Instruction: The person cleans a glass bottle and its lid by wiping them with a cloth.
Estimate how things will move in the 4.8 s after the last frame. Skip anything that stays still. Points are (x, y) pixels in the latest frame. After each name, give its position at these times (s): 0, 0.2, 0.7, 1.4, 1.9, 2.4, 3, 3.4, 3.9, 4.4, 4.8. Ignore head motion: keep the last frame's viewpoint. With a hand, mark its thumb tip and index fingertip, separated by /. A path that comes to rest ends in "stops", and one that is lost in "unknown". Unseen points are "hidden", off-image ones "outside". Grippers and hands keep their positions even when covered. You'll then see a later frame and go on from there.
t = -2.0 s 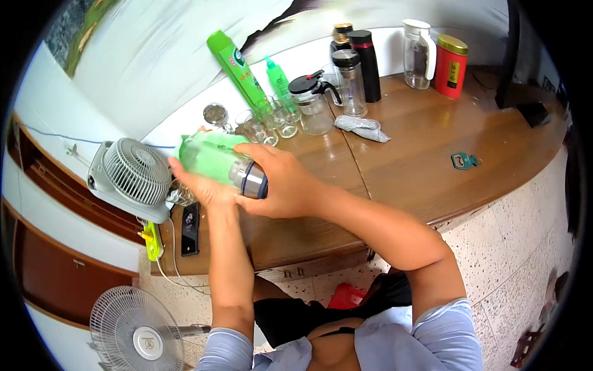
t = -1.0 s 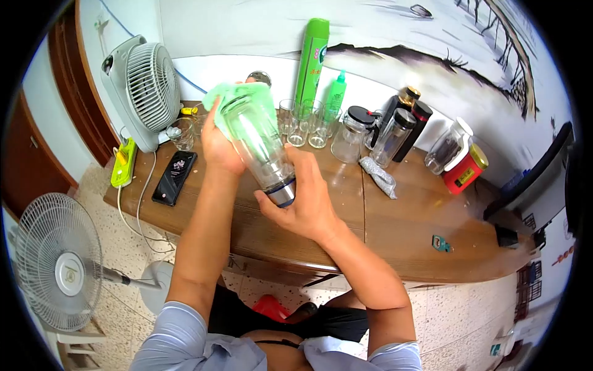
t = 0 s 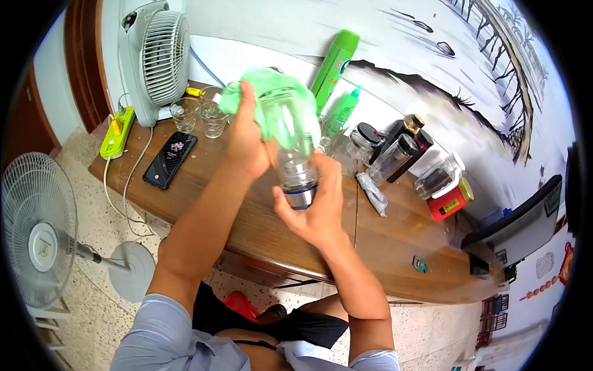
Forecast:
clear glass bottle with steel and blue lid: (291, 148) (328, 134) (293, 143) (312, 136) (281, 147) (323, 134) (295, 147) (322, 136) (296, 146) (313, 137) (315, 127)
light green cloth: (271, 104) (292, 130) (279, 113) (284, 136) (276, 118) (295, 152) (268, 117) (298, 136) (279, 121) (292, 137) (293, 130)
left hand: (239, 84)/(283, 82) (304, 117)/(337, 124) (225, 86)/(276, 72) (296, 117)/(319, 120) (237, 82)/(268, 77) (301, 123)/(341, 127) (257, 91)/(289, 86) (313, 132)/(303, 101) (255, 90)/(292, 90) (296, 116)/(320, 123) (287, 109)/(308, 113)
right hand: (279, 190)/(317, 150) (308, 171)/(351, 144) (291, 186)/(324, 142) (310, 183)/(331, 141) (305, 180)/(293, 152) (313, 171)/(351, 133) (283, 190)/(311, 145) (309, 183)/(337, 136) (298, 183)/(303, 148) (312, 182)/(341, 139) (325, 166)/(326, 139)

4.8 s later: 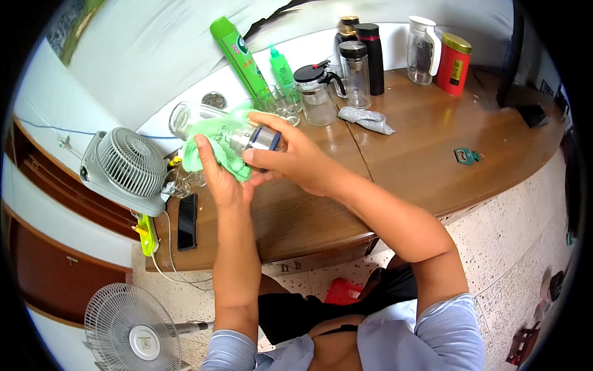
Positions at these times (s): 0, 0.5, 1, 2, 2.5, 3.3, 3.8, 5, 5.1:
clear glass bottle with steel and blue lid: (225, 129) (226, 162) (241, 127) (225, 154) (218, 144) (231, 164) (238, 162) (248, 157) (248, 156)
light green cloth: (219, 144) (203, 146) (229, 148) (227, 141) (217, 145) (189, 154) (206, 148) (229, 172) (219, 162)
left hand: (194, 139)/(223, 119) (165, 142)/(178, 126) (214, 133)/(243, 117) (173, 146)/(201, 122) (183, 142)/(215, 122) (191, 149)/(203, 125) (217, 144)/(212, 131) (264, 149)/(228, 125) (237, 141)/(216, 124)
right hand: (246, 155)/(246, 126) (262, 187)/(239, 145) (266, 156)/(246, 123) (247, 182)/(247, 137) (246, 175)/(244, 129) (234, 169)/(242, 149) (243, 149)/(251, 162) (254, 139)/(283, 170) (254, 172)/(266, 157)

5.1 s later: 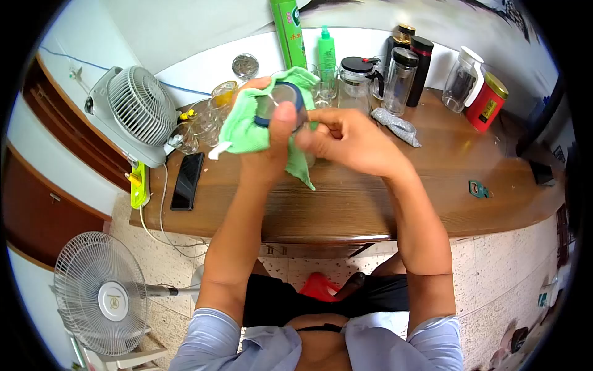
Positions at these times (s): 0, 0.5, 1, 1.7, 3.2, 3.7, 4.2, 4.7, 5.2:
clear glass bottle with steel and blue lid: (291, 125) (302, 130) (303, 128) hidden (281, 133) (272, 141) (272, 132) (274, 132) (279, 130)
light green cloth: (259, 122) (269, 112) (257, 118) (306, 133) (300, 124) (332, 135) (311, 100) (316, 105) (331, 142)
left hand: (289, 105)/(265, 81) (269, 94)/(267, 74) (213, 87)/(245, 75) (277, 114)/(285, 78) (257, 81)/(268, 71) (262, 93)/(265, 76) (270, 100)/(268, 83) (279, 110)/(278, 90) (293, 109)/(280, 85)
right hand: (295, 143)/(303, 132) (294, 162)/(314, 132) (303, 163)/(316, 127) (308, 150)/(309, 112) (303, 120)/(292, 103) (328, 130)/(322, 134) (302, 105)/(293, 104) (311, 93)/(297, 92) (323, 115)/(317, 118)

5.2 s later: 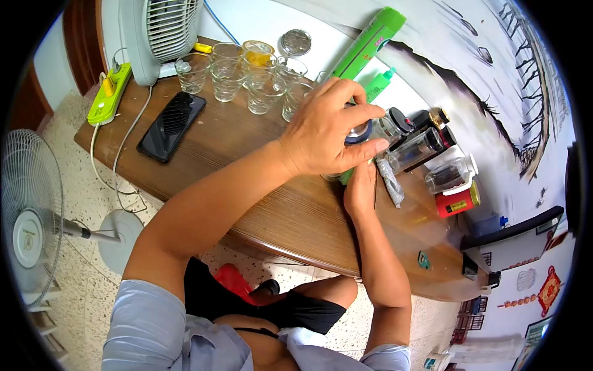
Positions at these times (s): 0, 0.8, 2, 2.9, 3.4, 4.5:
clear glass bottle with steel and blue lid: (347, 148) (361, 161) (373, 181) (385, 174) (378, 179) (372, 170)
light green cloth: (350, 173) (371, 152) (390, 170) (404, 164) (361, 154) (395, 153)
left hand: (375, 141)/(380, 114) (367, 164)/(408, 143) (375, 190)/(407, 161) (391, 180)/(408, 148) (379, 170)/(397, 139) (358, 172)/(390, 136)
right hand: (362, 148)/(347, 143) (360, 151)/(344, 149) (395, 166)/(374, 154) (412, 172)/(385, 157) (373, 148)/(350, 152) (400, 158)/(380, 149)

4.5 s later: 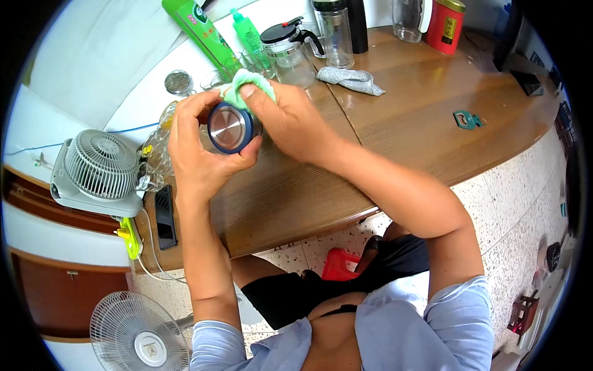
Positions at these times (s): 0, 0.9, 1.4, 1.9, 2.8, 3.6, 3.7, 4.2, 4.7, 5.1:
clear glass bottle with steel and blue lid: (250, 124) (250, 114) (251, 109) (244, 116) (242, 121) (246, 120) (246, 120) (254, 111) stops
light green cloth: (246, 89) (252, 80) (271, 91) (237, 82) (230, 88) (231, 90) (240, 90) (270, 92) (258, 81) (271, 89)
left hand: (250, 137)/(215, 93) (233, 140)/(217, 95) (234, 136)/(220, 93) (263, 134)/(237, 98) (245, 140)/(233, 103) (248, 148)/(245, 112) (246, 143)/(244, 109) (249, 130)/(232, 91) (250, 137)/(232, 92) (242, 140)/(231, 88)
right hand: (244, 92)/(239, 101) (253, 80)/(244, 95) (271, 80)/(272, 95) (244, 81)/(231, 98) (233, 99)/(222, 92) (233, 96)/(220, 95) (237, 94)/(229, 96) (267, 76)/(269, 95) (258, 81)/(257, 94) (269, 75)/(272, 94)

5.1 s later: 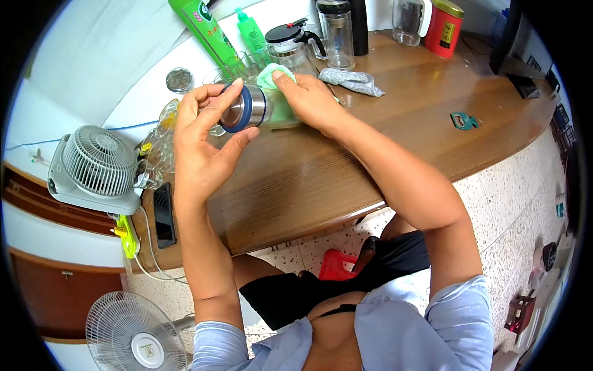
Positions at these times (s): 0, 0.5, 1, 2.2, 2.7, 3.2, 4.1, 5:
light green cloth: (276, 87) (267, 81) (263, 76) (250, 81) (284, 91) (262, 79) (251, 73) (257, 74)
left hand: (248, 135)/(240, 83) (243, 137)/(240, 90) (259, 131)/(242, 88) (260, 139)/(239, 86) (252, 135)/(236, 85) (252, 144)/(252, 99) (255, 129)/(244, 87) (258, 141)/(246, 86)
right hand: (275, 73)/(276, 92) (266, 79)/(267, 94) (265, 75)/(266, 97) (253, 85)/(255, 103) (284, 74)/(289, 95) (263, 80)/(267, 104) (258, 75)/(251, 91) (263, 70)/(248, 89)

